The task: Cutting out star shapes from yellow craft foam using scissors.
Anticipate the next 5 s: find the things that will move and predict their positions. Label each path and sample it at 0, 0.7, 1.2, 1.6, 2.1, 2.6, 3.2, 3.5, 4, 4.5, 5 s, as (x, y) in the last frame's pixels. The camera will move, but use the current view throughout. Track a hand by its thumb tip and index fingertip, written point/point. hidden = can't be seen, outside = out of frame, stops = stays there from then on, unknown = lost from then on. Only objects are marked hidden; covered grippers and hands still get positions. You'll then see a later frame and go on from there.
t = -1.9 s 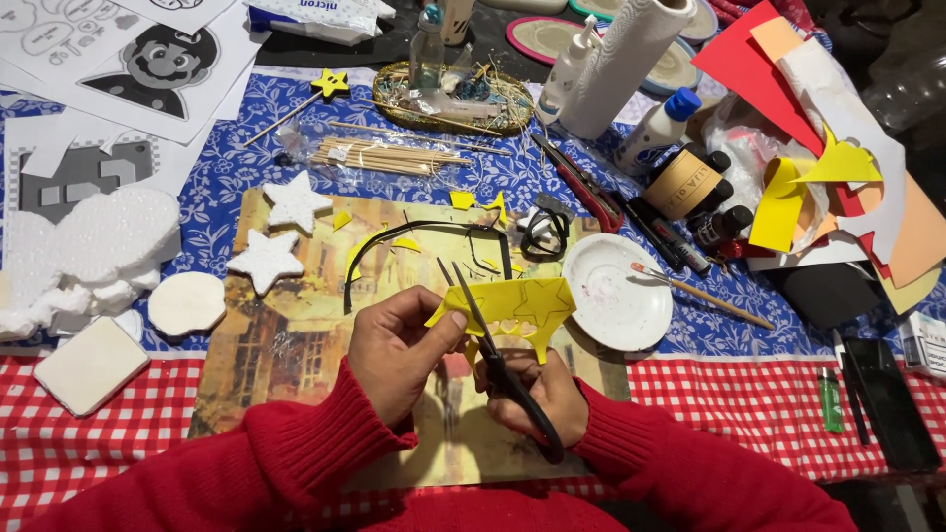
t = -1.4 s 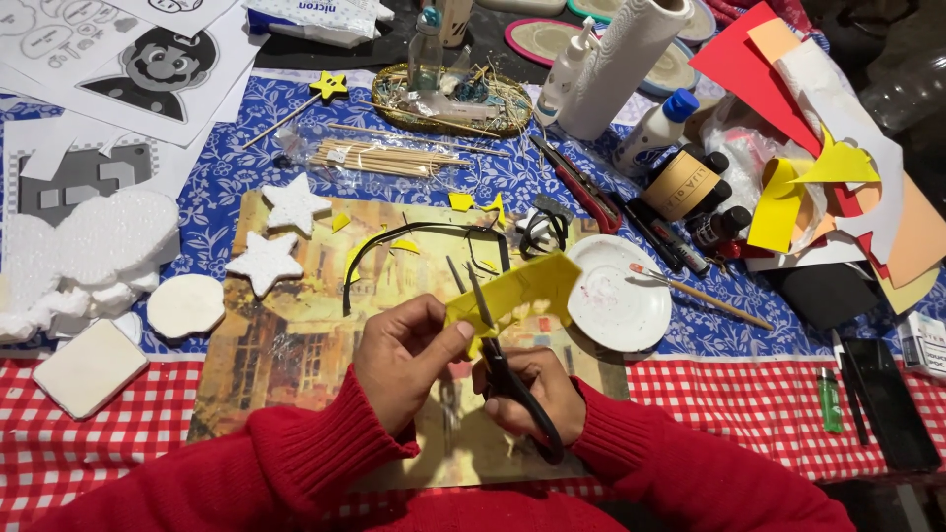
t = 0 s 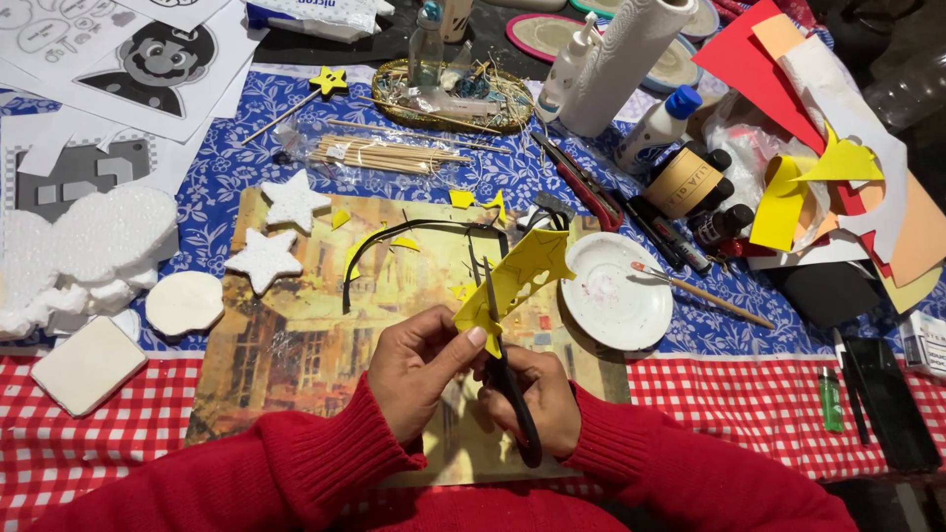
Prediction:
yellow craft foam sheet: (520, 275) (515, 273) (504, 299) (508, 315) (508, 315) (488, 315) (467, 305) (467, 316) (471, 311) stops
left hand: (477, 334)/(476, 350) (475, 331)/(479, 340) (448, 311)/(442, 303) (458, 316)/(457, 316) (459, 319)/(457, 315) (445, 306)/(445, 296) (442, 299)/(443, 292) (446, 300)/(443, 294) (451, 304)/(457, 295) (460, 317)/(471, 312) (459, 316)/(470, 311)
right hand: (487, 396)/(479, 380) (487, 390)/(476, 385) (491, 411)/(485, 403) (495, 393)/(489, 383) (494, 392)/(492, 387) (501, 398)/(497, 392) (499, 426)/(489, 415) (493, 409)/(485, 393) (507, 405)/(489, 389) (510, 402)/(485, 390) (509, 404)/(484, 382)

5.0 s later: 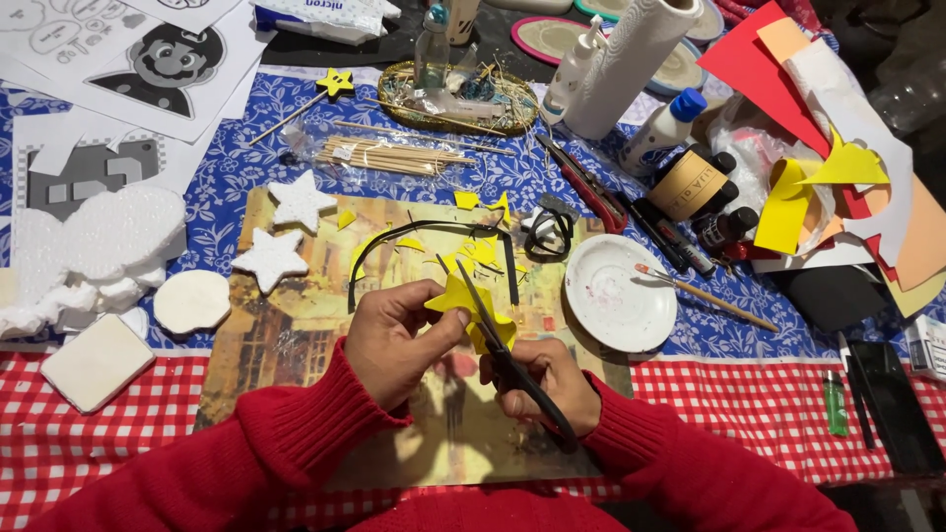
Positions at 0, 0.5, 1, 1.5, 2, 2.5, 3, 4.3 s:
yellow craft foam sheet: (477, 312) (477, 312) (475, 312) (472, 315) (467, 318) (469, 315) (474, 317) (517, 316)
left hand: (462, 314)/(472, 309) (461, 315)/(473, 305) (460, 314)/(472, 304) (461, 316)/(469, 307) (453, 308)/(454, 308) (454, 308)/(459, 306) (459, 310)/(462, 312) (472, 330)/(483, 335)
right hand: (511, 402)/(486, 380) (502, 406)/(489, 380) (503, 405)/(492, 383) (497, 404)/(496, 386) (499, 405)/(486, 383) (499, 398)/(491, 380) (502, 401)/(493, 387) (489, 395)/(483, 388)

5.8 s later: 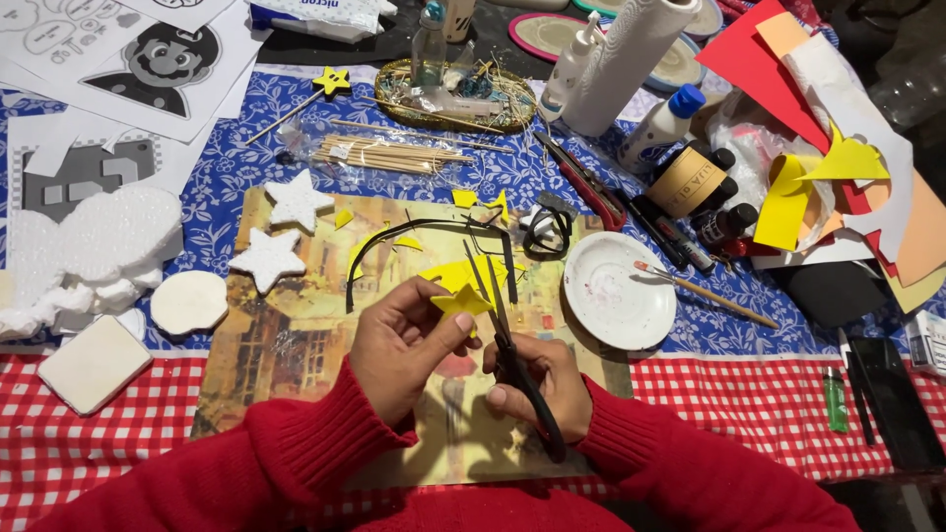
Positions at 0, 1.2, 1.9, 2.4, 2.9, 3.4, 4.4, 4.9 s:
left hand: (463, 320)/(458, 304) (452, 310)/(452, 300) (452, 312)/(452, 300) (454, 313)/(455, 302) (455, 314)/(455, 303) (453, 310)/(454, 303) (441, 298)/(451, 303) (450, 304)/(452, 306)
right hand: (493, 393)/(493, 374) (488, 408)/(489, 381) (487, 402)/(486, 380) (487, 401)/(487, 380) (483, 396)/(488, 379) (486, 394)/(489, 381) (485, 398)/(493, 393) (488, 399)/(492, 390)

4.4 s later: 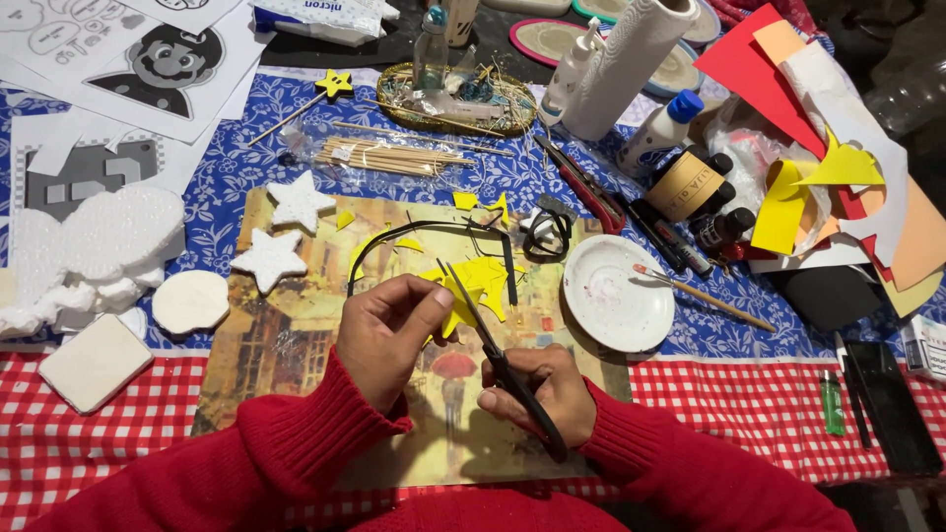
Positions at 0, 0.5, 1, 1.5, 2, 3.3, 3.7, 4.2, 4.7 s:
left hand: (440, 298)/(450, 303) (449, 304)/(451, 306) (451, 306)/(454, 305) (452, 311)/(453, 308) (452, 312)/(451, 308) (457, 316)/(457, 315) (465, 324)/(467, 331) stops
right hand: (484, 398)/(491, 394) (487, 399)/(490, 390) (497, 403)/(493, 387) (499, 405)/(491, 390) (498, 404)/(490, 392) (502, 409)/(494, 400) (496, 409)/(490, 400) (493, 404)/(483, 395) (487, 396)/(481, 388)

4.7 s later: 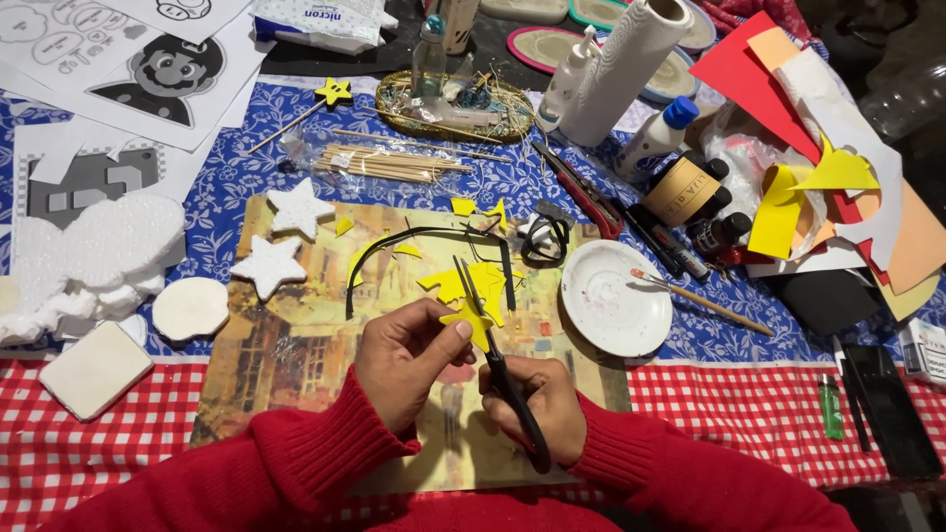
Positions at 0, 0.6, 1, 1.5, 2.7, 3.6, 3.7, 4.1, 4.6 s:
black-handled scissors: (497, 364) (515, 338) (502, 353) (503, 356) (503, 356) (509, 347) (508, 347) (504, 354) (531, 331)
small yellow foam star cutout: (469, 324) (462, 322) (450, 320) (450, 317) (460, 319) (448, 309) (448, 309) (453, 316) (460, 312)
left hand: (462, 328)/(465, 333) (460, 328)/(461, 330) (451, 328)/(443, 318) (457, 330)/(447, 316) (465, 335)/(457, 324) (452, 324)/(444, 313) (453, 323)/(446, 312) (456, 329)/(450, 316) (444, 321)/(445, 305)
right hand: (487, 402)/(481, 394) (502, 373)/(498, 372) (495, 392)/(491, 379) (496, 398)/(496, 382) (490, 392)/(493, 377) (494, 386)/(497, 370) (495, 388)/(497, 369) (491, 392)/(495, 375) (504, 363)/(503, 352)

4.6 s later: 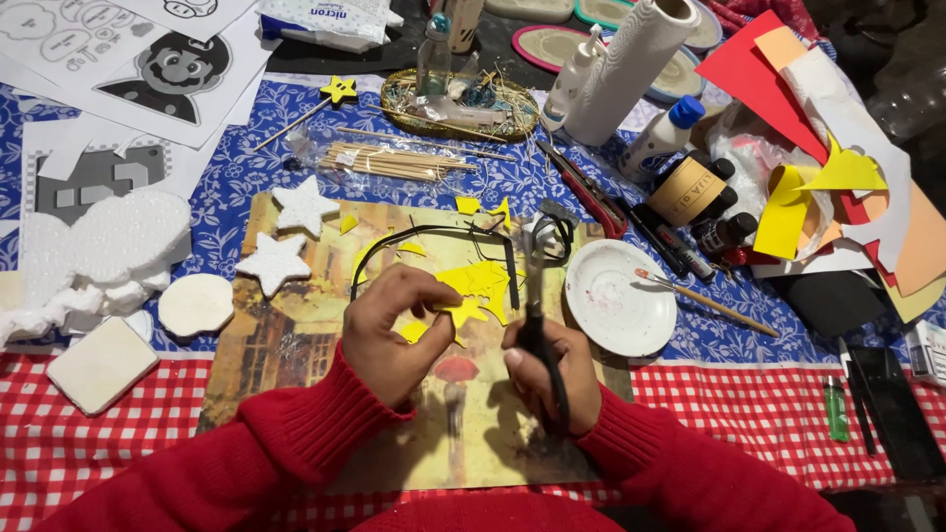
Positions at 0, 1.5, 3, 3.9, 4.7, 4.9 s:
black-handled scissors: (534, 328) (593, 282) (588, 289) (568, 297) (489, 364) (494, 361)
yellow craft foam sheet: (477, 282) (477, 282) (467, 288) (470, 327) (414, 216) (446, 258)
small yellow foam star cutout: (463, 309) (409, 262) stops
left hand: (447, 317)/(448, 301) (469, 372)/(470, 359) (450, 307)/(441, 291) (494, 352)/(493, 320) (394, 248)/(374, 226) (429, 282)/(417, 253)
right hand: (507, 359)/(506, 349) (541, 307)/(550, 290) (539, 315)/(549, 295) (515, 336)/(528, 306) (501, 424)/(485, 388) (494, 414)/(482, 378)

